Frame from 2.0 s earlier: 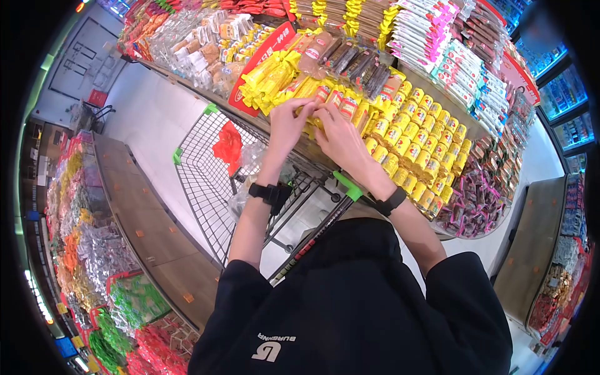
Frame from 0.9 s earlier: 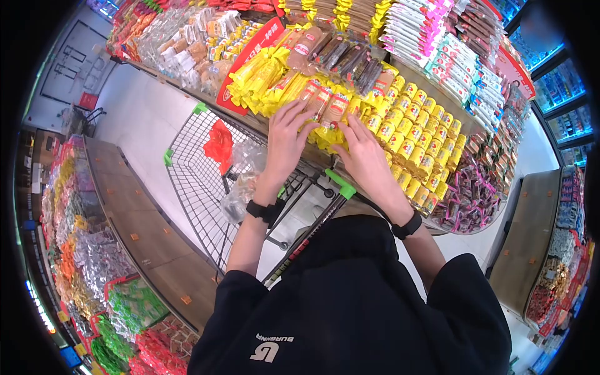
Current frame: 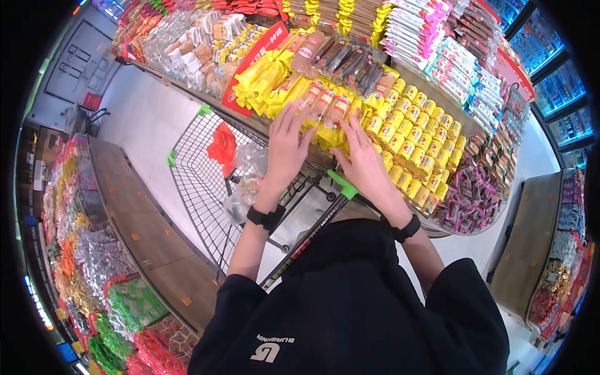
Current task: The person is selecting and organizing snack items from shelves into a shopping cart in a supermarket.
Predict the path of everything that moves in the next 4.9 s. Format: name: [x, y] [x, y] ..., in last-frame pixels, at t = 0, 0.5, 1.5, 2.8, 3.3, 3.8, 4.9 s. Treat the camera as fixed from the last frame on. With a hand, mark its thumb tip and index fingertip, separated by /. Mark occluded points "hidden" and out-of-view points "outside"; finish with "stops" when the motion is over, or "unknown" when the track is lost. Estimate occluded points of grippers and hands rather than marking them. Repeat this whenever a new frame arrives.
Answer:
left hand: [313, 131]/[308, 107] [308, 125]/[300, 107] [349, 149]/[352, 127] [347, 150]/[349, 128] [347, 149]/[349, 127] [346, 147]/[349, 126] [285, 229]/[278, 218]
right hand: [335, 151]/[345, 123] [336, 143]/[343, 121] [373, 105]/[387, 84] [374, 104]/[380, 83] [377, 103]/[380, 80] [383, 116]/[381, 109] [315, 207]/[313, 198]

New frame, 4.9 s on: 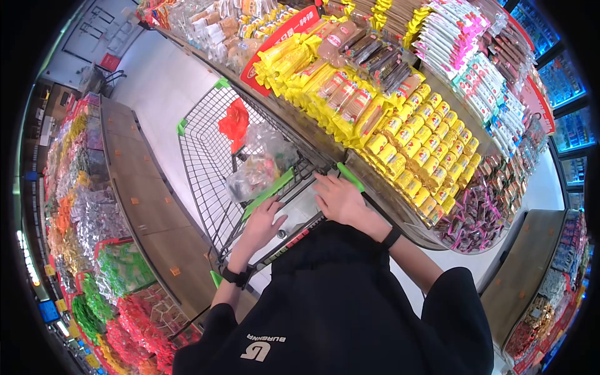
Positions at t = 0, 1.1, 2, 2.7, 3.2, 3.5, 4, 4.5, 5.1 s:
long yellow snack packet: [294, 62] [294, 62] [294, 62] [294, 62] [294, 57] [295, 57] [292, 61] [272, 92] [313, 115]
left hand: [285, 215]/[280, 203] [287, 81]/[288, 67] [275, 73]/[276, 61] [272, 60]/[273, 53] [281, 72]/[277, 66] [276, 76]/[277, 63] [270, 88]/[279, 74] [232, 85]/[235, 77] [302, 117]/[294, 97]

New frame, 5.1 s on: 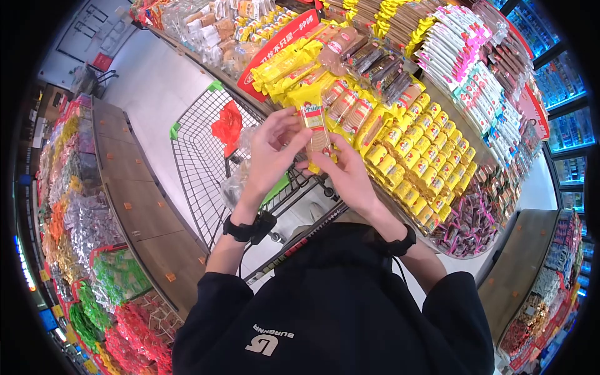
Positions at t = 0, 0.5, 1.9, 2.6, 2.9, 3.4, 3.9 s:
long yellow snack packet: [314, 127] [312, 125] [295, 57] [297, 64] stops
left hand: [305, 132]/[296, 109] [315, 134]/[307, 113] [283, 72]/[280, 57] [286, 74]/[285, 67] [287, 75]/[288, 66] [287, 89]/[280, 73] [287, 230]/[276, 212]
right hand: [314, 155]/[310, 138] [319, 160]/[326, 128] [319, 170]/[325, 148] [318, 176]/[316, 157] [326, 134]/[329, 106] [317, 151]/[321, 122] [314, 210]/[314, 191]

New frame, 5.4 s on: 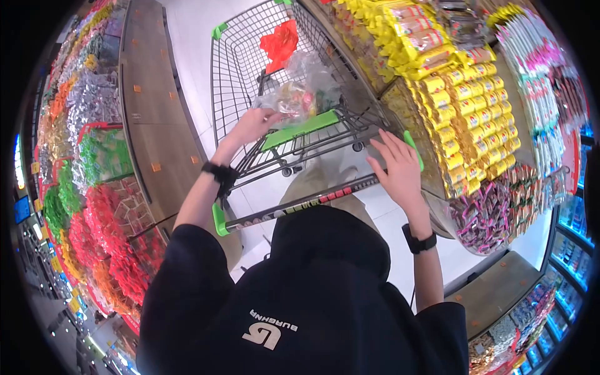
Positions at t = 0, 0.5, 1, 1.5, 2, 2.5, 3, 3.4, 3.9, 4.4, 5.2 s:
clear pink-labeled packet of hawthorn strips: hidden [291, 113] [290, 110] [296, 108] [289, 81] [379, 146] [431, 206] [435, 199] [478, 215] [479, 213] [473, 216]
left hand: [279, 118]/[276, 117] [284, 110]/[285, 103] [288, 110]/[286, 105] [288, 115]/[295, 105] [290, 90]/[287, 89] [373, 174]/[372, 139] [415, 232]/[426, 191] [424, 218]/[435, 186] [457, 239]/[466, 199] [451, 231]/[464, 198] [448, 237]/[459, 201]
right hand: [371, 160]/[376, 142] [324, 141]/[320, 125] [288, 118]/[288, 118] [306, 111]/[307, 102] [302, 92]/[310, 74] [394, 155]/[406, 124] [430, 233]/[457, 196] [426, 229]/[459, 201] [483, 230]/[491, 197] [469, 239]/[492, 205] [464, 241]/[492, 206]

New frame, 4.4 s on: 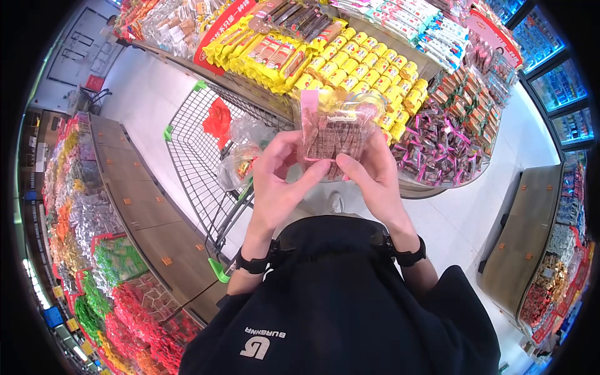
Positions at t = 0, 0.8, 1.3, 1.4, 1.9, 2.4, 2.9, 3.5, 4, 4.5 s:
clear pink-labeled packet of hawthorn strips: [337, 134] [332, 140] [326, 130] [316, 123] [343, 100] [437, 85] [451, 85] [464, 89] [455, 88] [455, 90]
left hand: [325, 165]/[313, 134] [324, 170]/[311, 140] [312, 158]/[303, 126] [305, 151]/[297, 122] [312, 127]/[306, 108] [417, 110]/[409, 84] [432, 99]/[419, 74] [449, 102]/[436, 82] [451, 111]/[438, 90] [451, 113]/[438, 90]
right hand: [339, 157]/[346, 119] [337, 163]/[348, 121] [324, 150]/[338, 114] [317, 143]/[332, 106] [342, 114]/[356, 87] [444, 95]/[445, 77] [462, 97]/[456, 80] [474, 102]/[468, 82] [464, 107]/[462, 82] [463, 109]/[461, 84]

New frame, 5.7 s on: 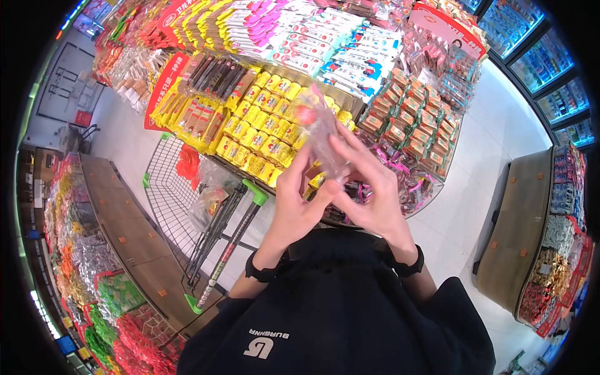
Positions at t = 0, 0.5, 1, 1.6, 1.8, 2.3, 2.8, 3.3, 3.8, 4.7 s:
clear pink-labeled packet of hawthorn strips: [322, 134] [315, 143] [337, 176] [334, 160] [331, 158] [305, 170] [288, 174] [281, 174] [261, 180] [226, 211]
clear pink-labeled packet of hawthorn strips: hidden hidden hidden hidden hidden hidden outside outside outside [252, 189]
left hand: [337, 178]/[319, 135] [313, 159]/[315, 140] [332, 182]/[334, 155] [334, 176]/[331, 163] [331, 176]/[328, 162] [305, 183]/[302, 164] [289, 186]/[282, 171] [282, 188]/[276, 178] [262, 189]/[256, 178] [250, 210]/[224, 191]
right hand: [331, 179]/[335, 141] [347, 162]/[356, 144] [348, 173]/[349, 152] [356, 164]/[363, 141] [356, 166]/[364, 143] outside outside outside outside [258, 207]/[254, 174]

